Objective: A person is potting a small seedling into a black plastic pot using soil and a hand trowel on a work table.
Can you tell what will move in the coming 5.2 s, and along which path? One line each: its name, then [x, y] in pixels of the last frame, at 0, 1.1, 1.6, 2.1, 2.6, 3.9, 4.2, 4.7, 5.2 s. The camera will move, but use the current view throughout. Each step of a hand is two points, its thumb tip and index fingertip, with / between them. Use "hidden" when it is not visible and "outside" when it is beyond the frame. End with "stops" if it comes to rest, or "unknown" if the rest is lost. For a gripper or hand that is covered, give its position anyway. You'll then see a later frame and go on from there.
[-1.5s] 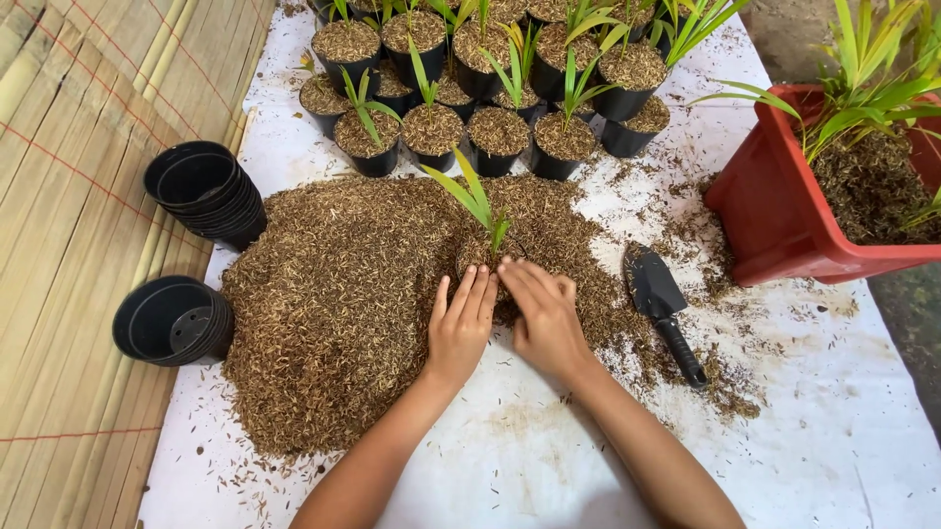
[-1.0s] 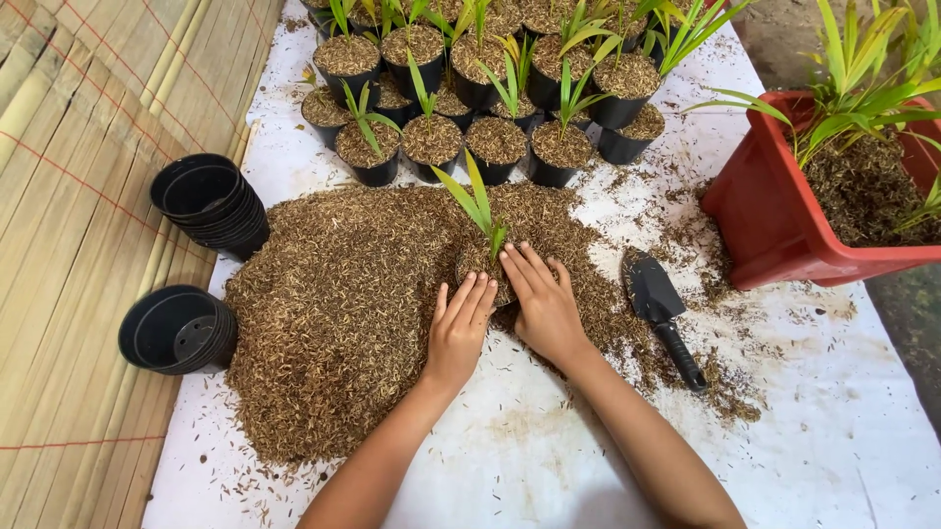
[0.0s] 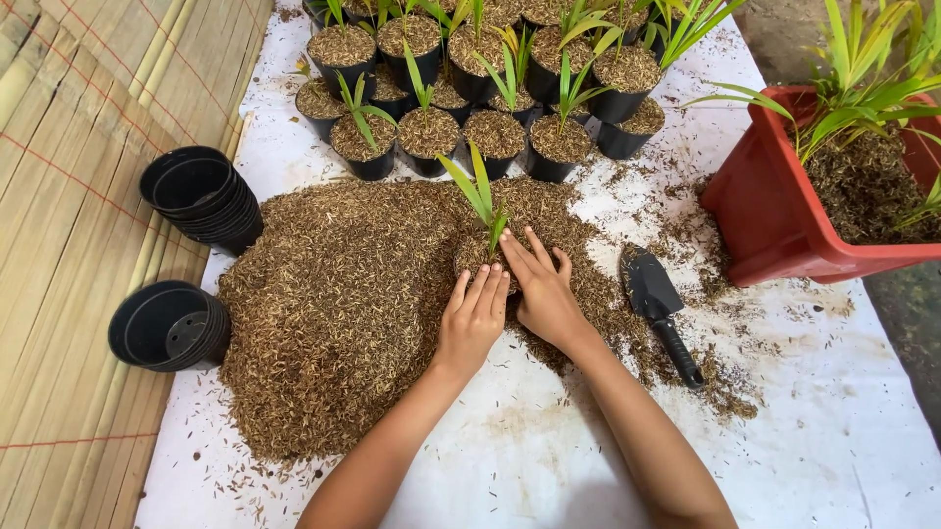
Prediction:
left hand: [496, 295]/[505, 277] [506, 313]/[489, 248] [489, 263]/[486, 259] [484, 260]/[480, 262] [485, 263]/[481, 264] [491, 261]/[482, 264] [491, 261]/[483, 263] [491, 262]/[485, 263] [485, 267]/[476, 249]
right hand: [541, 301]/[503, 240] [530, 328]/[499, 258] [535, 322]/[505, 260] [532, 312]/[498, 249] [530, 326]/[506, 255] [545, 304]/[528, 239] [535, 301]/[513, 238] [526, 295]/[497, 227] [489, 252]/[483, 249]

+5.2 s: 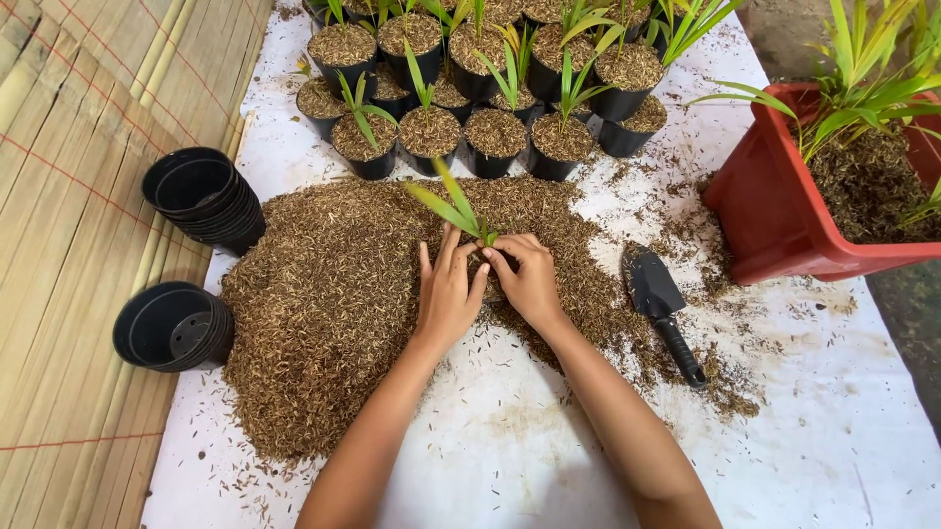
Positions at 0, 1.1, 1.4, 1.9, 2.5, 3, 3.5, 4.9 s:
left hand: [487, 266]/[478, 248] [494, 307]/[479, 265] [498, 308]/[483, 267] [488, 306]/[489, 281] [485, 306]/[491, 294] [481, 304]/[489, 295] [484, 302]/[486, 300] [483, 297]/[463, 259]
right hand: [490, 251]/[484, 247] [499, 256]/[498, 233] [512, 290]/[500, 262] [507, 307]/[495, 279] [538, 336]/[497, 289] [550, 331]/[507, 292] [548, 290]/[503, 238] [664, 345]/[686, 340]

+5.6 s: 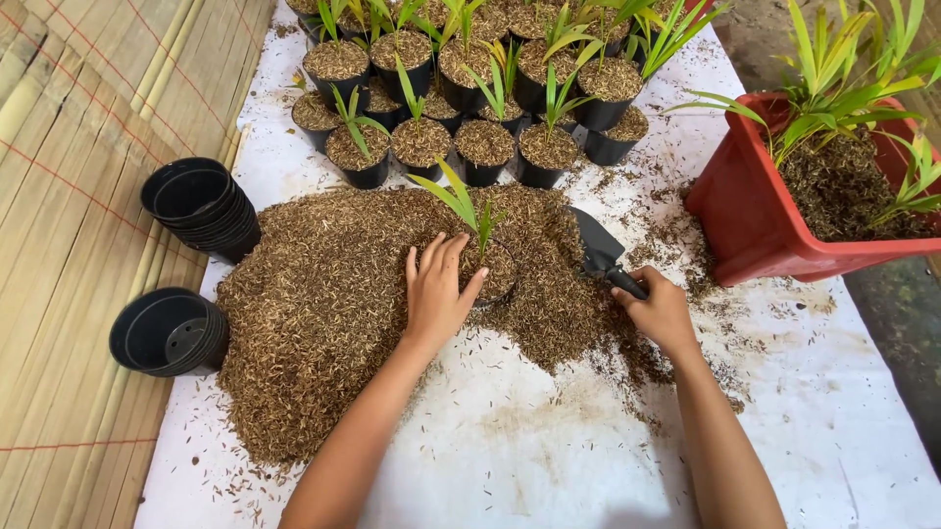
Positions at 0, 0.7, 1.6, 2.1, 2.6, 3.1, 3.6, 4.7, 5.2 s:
black hand trowel: [609, 264] [551, 253] [543, 261] [527, 275] [539, 262] [555, 246] [570, 251] [569, 251] [629, 259]
left hand: [486, 267]/[467, 239] [481, 257]/[474, 253] [483, 257]/[477, 254] [484, 258]/[477, 253] [483, 257]/[478, 254] [489, 258]/[471, 236] [498, 274]/[485, 244] [482, 317]/[455, 228] [503, 312]/[463, 231]
right hand: [612, 297]/[623, 286] [569, 295]/[579, 281] [555, 302]/[565, 294] [537, 316]/[545, 309] [551, 302]/[559, 295] [566, 283]/[573, 276] [558, 272]/[541, 243] [564, 275]/[584, 255] [633, 300]/[649, 291]

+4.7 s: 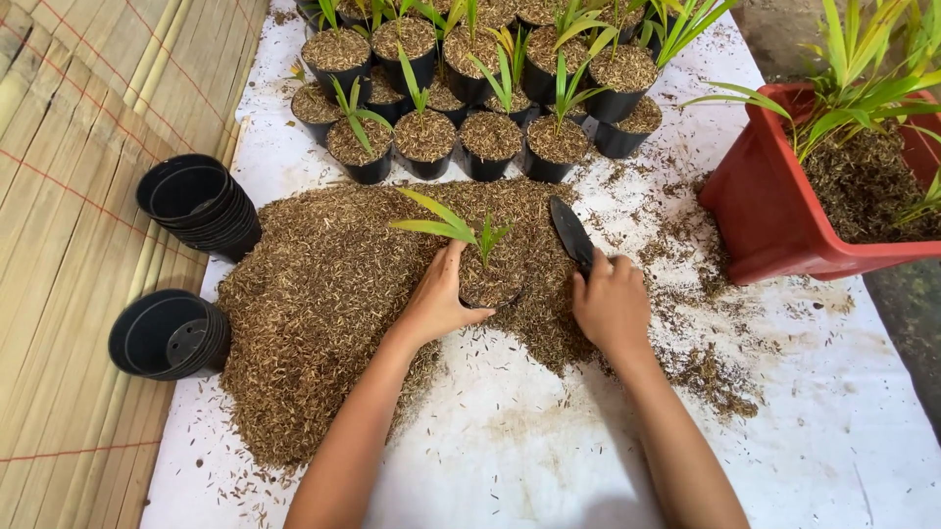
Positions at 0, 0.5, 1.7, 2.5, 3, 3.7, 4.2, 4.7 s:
black hand trowel: [581, 251] [642, 260] [614, 274] [558, 298] [547, 297] [642, 270] [622, 275] [561, 282]
left hand: [491, 320]/[462, 227] [512, 315]/[470, 231] [530, 313]/[477, 235] [512, 321]/[471, 243] [514, 315]/[478, 246] [505, 331]/[467, 232] [509, 308]/[463, 246] [519, 307]/[458, 254]
right hand: [575, 275]/[595, 255] [646, 302]/[662, 292] [625, 317]/[634, 302] [583, 340]/[582, 318] [570, 339]/[564, 317] [654, 307]/[656, 285] [639, 315]/[640, 295] [583, 336]/[578, 319]

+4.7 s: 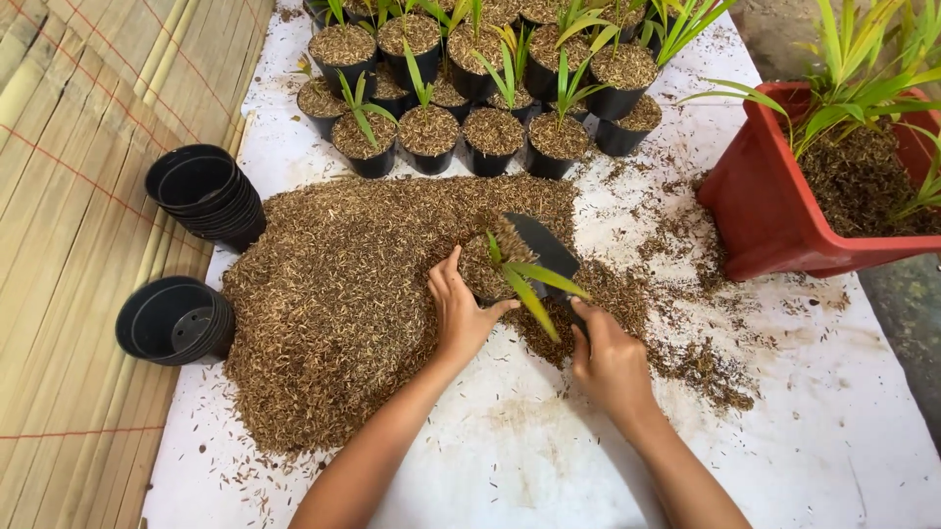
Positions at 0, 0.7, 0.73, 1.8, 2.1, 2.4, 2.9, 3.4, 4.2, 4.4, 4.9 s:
black hand trowel: [559, 273] [548, 282] [545, 286] [611, 275] stops
left hand: [517, 299]/[458, 246] [511, 302]/[472, 234] [512, 303]/[474, 234] [510, 312]/[481, 227] [506, 310]/[474, 233] [510, 312]/[482, 233] [506, 312]/[497, 248] [506, 317]/[504, 241] [508, 310]/[474, 236] [501, 305]/[469, 241] [510, 313]/[460, 246]
right hand: [579, 328]/[575, 311] [571, 337]/[569, 314] [570, 338]/[566, 316] [551, 298]/[512, 241] [522, 283]/[508, 233] [547, 309]/[511, 253] [550, 318]/[504, 266] [545, 319]/[504, 263] [515, 294]/[499, 221] [524, 293]/[520, 233] [525, 241]/[511, 192]

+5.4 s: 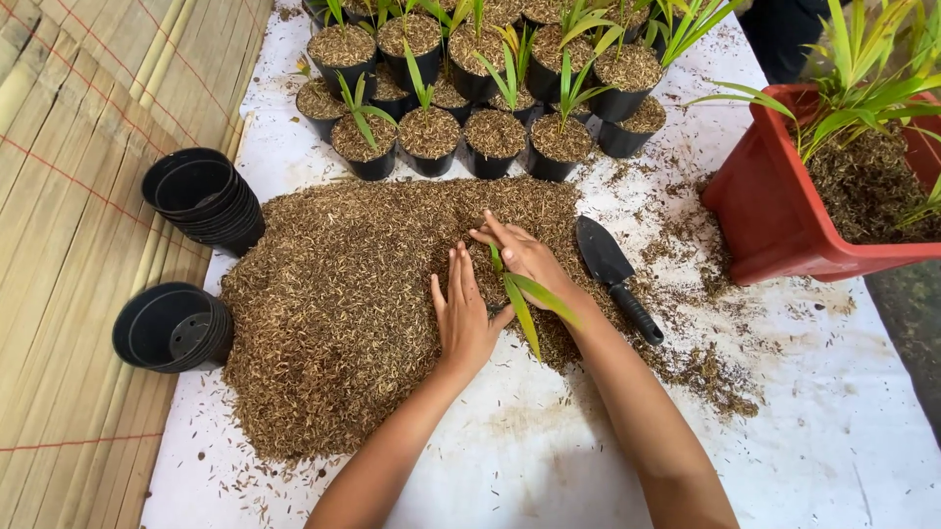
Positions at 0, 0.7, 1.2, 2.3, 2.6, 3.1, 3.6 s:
black plastic pot with seedling: [497, 281] [497, 281] [497, 281] [497, 281] [497, 281] [504, 262] [626, 170]
left hand: [519, 299]/[465, 252] [500, 283]/[465, 245] [512, 310]/[484, 264] [468, 288]/[446, 248] [491, 301]/[472, 263] [455, 294]/[429, 257] [456, 291]/[435, 256]
right hand: [513, 250]/[486, 212] [523, 272]/[538, 231] [519, 299]/[508, 256] [523, 298]/[518, 258] [524, 328]/[503, 280] [485, 292]/[549, 222] [602, 191]/[670, 155]

